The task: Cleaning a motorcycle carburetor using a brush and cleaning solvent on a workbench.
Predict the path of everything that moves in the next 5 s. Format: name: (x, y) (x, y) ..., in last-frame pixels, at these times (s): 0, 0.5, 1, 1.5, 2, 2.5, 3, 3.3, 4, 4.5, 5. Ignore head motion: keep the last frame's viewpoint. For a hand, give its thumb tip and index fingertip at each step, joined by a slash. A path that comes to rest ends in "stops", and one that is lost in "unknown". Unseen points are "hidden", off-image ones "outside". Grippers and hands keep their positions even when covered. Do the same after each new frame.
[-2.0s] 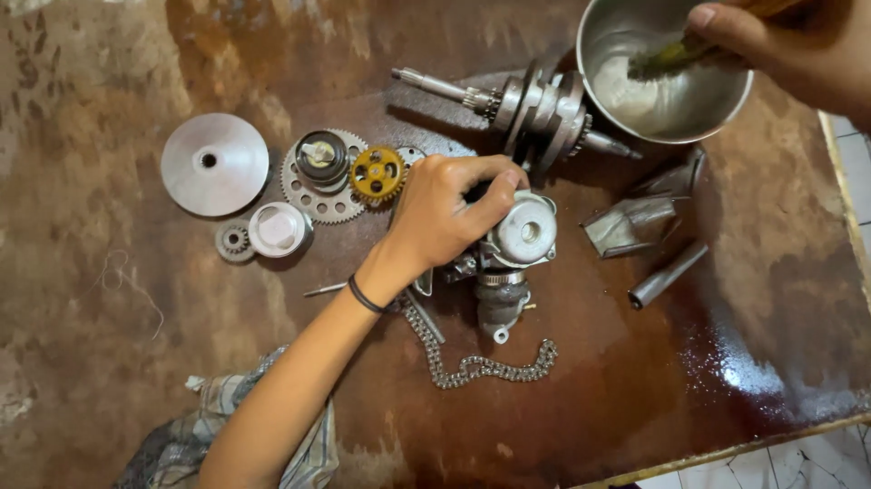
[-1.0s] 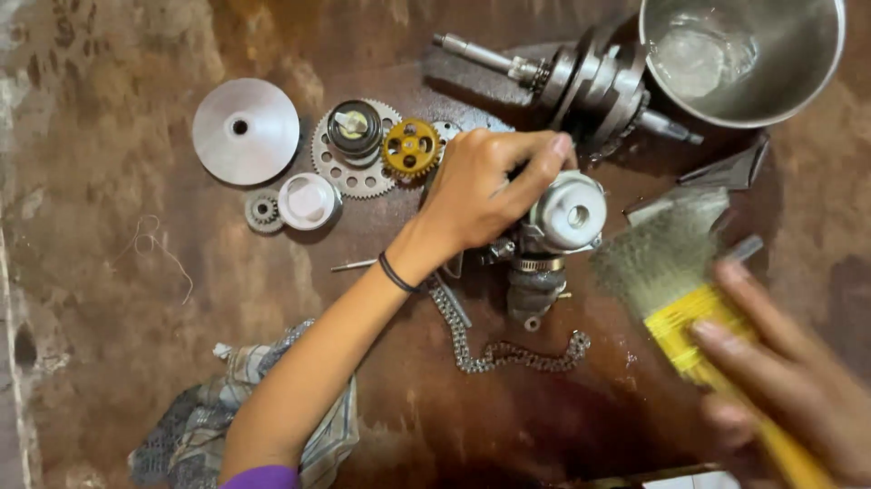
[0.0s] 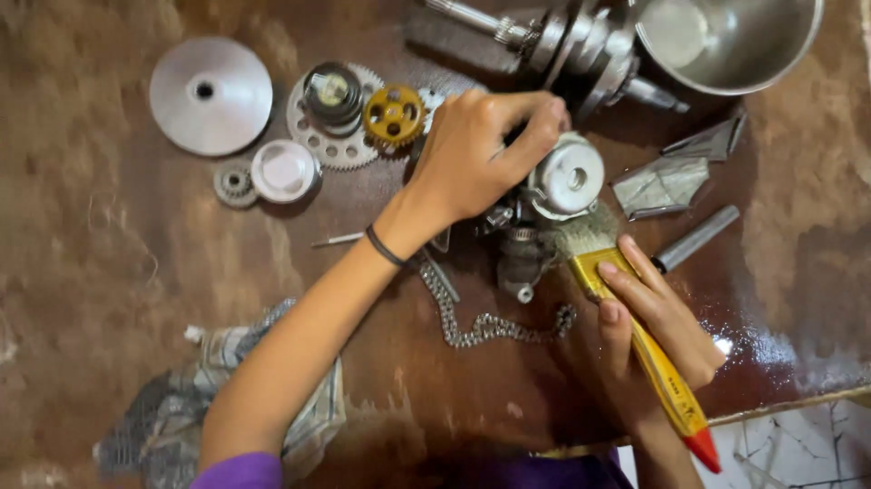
yellow paintbrush with red tip: (637, 333) (605, 339) (596, 343) (593, 345) (599, 342) (609, 341) (576, 354) (595, 327) (649, 293) (633, 294) (674, 277)
right hand: (602, 298)/(604, 274) (597, 301)/(591, 277) (581, 303)/(580, 282) (592, 310)/(588, 290) (582, 303)/(580, 281) (556, 321)/(563, 298) (549, 331)/(538, 314) (564, 299)/(555, 286) (611, 295)/(631, 238) (607, 306)/(627, 248) (655, 292)/(654, 246)

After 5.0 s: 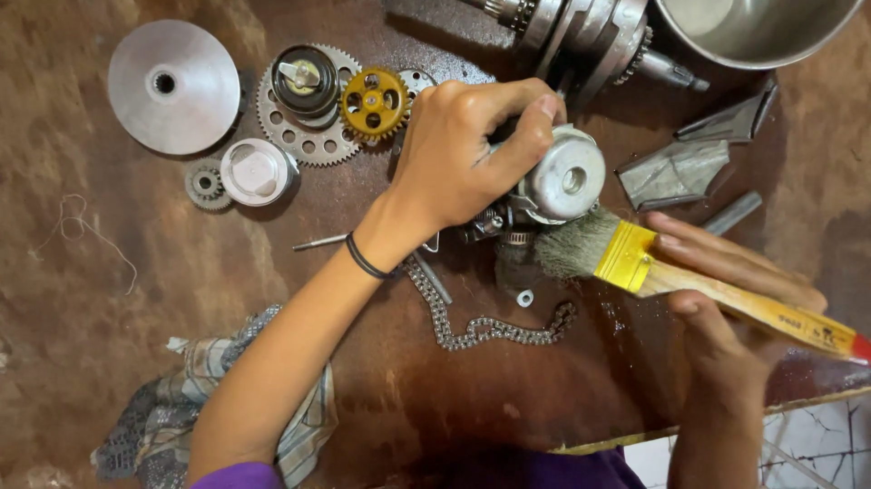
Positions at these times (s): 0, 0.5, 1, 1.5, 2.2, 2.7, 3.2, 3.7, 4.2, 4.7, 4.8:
yellow paintbrush with red tip: (687, 281) (710, 283) (672, 293) (597, 357) (612, 361) (614, 347) (625, 332) (609, 334) (631, 352) (595, 374) (609, 361)
left hand: (552, 110)/(553, 120) (549, 105)/(552, 116) (548, 112)/(549, 119) (559, 105)/(554, 105) (566, 106)/(560, 107) (567, 108)/(561, 113) (572, 103)/(563, 111) (568, 104)/(559, 118) (566, 107)/(559, 113) (559, 105)/(557, 112) (566, 103)/(561, 111)
right hand: (666, 299)/(666, 244) (711, 288)/(695, 268) (663, 282)/(656, 269) (579, 333)/(585, 311) (554, 332)/(556, 320) (563, 315)/(566, 304) (598, 299)/(589, 291) (578, 307)/(573, 299) (567, 327)/(568, 310) (542, 346)/(548, 332) (542, 340)/(548, 323)

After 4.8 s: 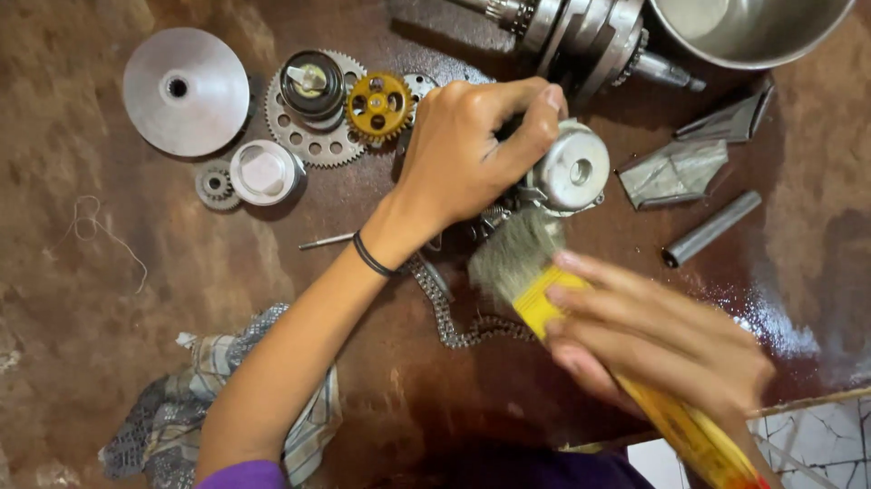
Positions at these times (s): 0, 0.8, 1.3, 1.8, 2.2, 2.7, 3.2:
yellow paintbrush with red tip: (606, 350) (680, 311) (670, 312) (665, 320) (644, 337) (629, 354) (680, 349)
right hand: (540, 331)/(546, 315) (632, 285)/(621, 277) (659, 280)/(638, 276) (640, 302)/(622, 285) (634, 324)/(624, 305) (612, 323)/(607, 305) (602, 303)/(598, 293)

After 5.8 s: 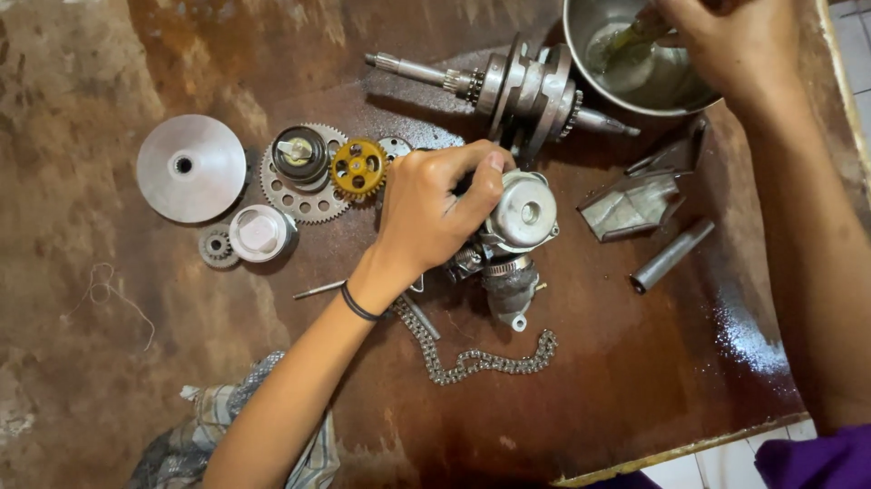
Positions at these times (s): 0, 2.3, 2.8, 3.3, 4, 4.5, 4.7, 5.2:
yellow paintbrush with red tip: (660, 19) hidden (734, 12) (643, 363) (592, 347) (553, 366) (560, 370) (559, 377)

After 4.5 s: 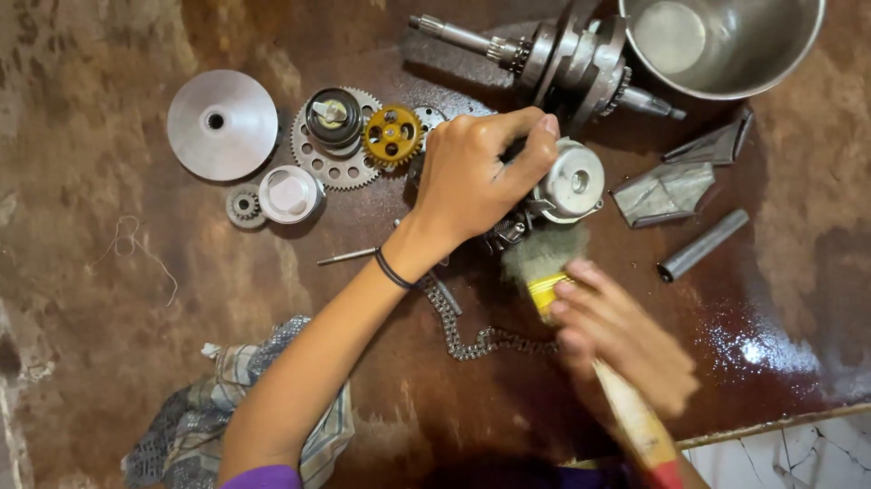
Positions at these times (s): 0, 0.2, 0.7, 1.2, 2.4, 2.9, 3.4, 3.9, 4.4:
yellow paintbrush with red tip: (593, 350) (600, 356) (608, 362) (572, 361) (588, 352) (619, 358) (600, 390) (664, 371) (658, 362)
metal carburetor: (542, 204) (539, 208) (541, 206) (543, 209) (541, 209) (535, 219) (529, 219) (532, 220) (536, 215)
left hand: (555, 127)/(549, 133) (552, 129)/(551, 137) (556, 131)/(545, 132) (559, 134)/(550, 136) (550, 129)/(549, 139) (549, 146)/(544, 144) (542, 144)/(537, 152) (541, 145)/(540, 153) (545, 138)/(543, 142)
right hand: (544, 320)/(546, 302) (585, 291)/(574, 286) (556, 350)/(558, 314) (523, 345)/(529, 330) (539, 347)/(543, 325) (606, 322)/(592, 318) (589, 353)/(581, 350) (622, 338)/(614, 340) (629, 317)/(620, 315)

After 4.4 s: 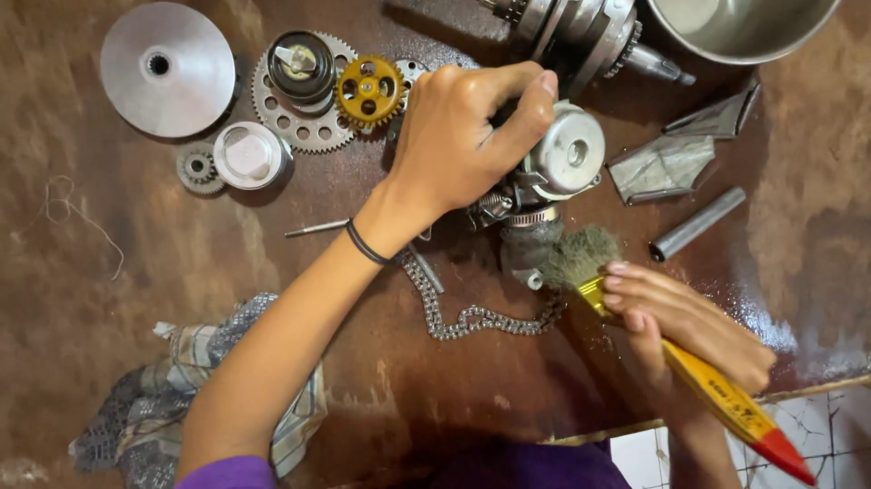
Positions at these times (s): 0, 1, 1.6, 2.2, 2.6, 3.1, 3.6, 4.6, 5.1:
yellow paintbrush with red tip: (656, 342) (616, 367) (561, 395) (569, 388) (579, 380) (588, 375) (571, 372) (584, 369) (580, 362)
left hand: (553, 85)/(546, 93) (551, 94)/(542, 107) (555, 96)/(547, 106) (560, 95)/(549, 107) (562, 101)/(548, 105) (558, 99)/(543, 105) (559, 93)/(544, 110) stops
right hand: (629, 294)/(618, 292) (585, 324)/(581, 321) (524, 391)/(527, 364) (519, 386)/(524, 359) (530, 363)/(534, 337) (539, 378)/(538, 351) (529, 359)/(534, 336) (541, 361)/(541, 338) (533, 344)/(540, 323)

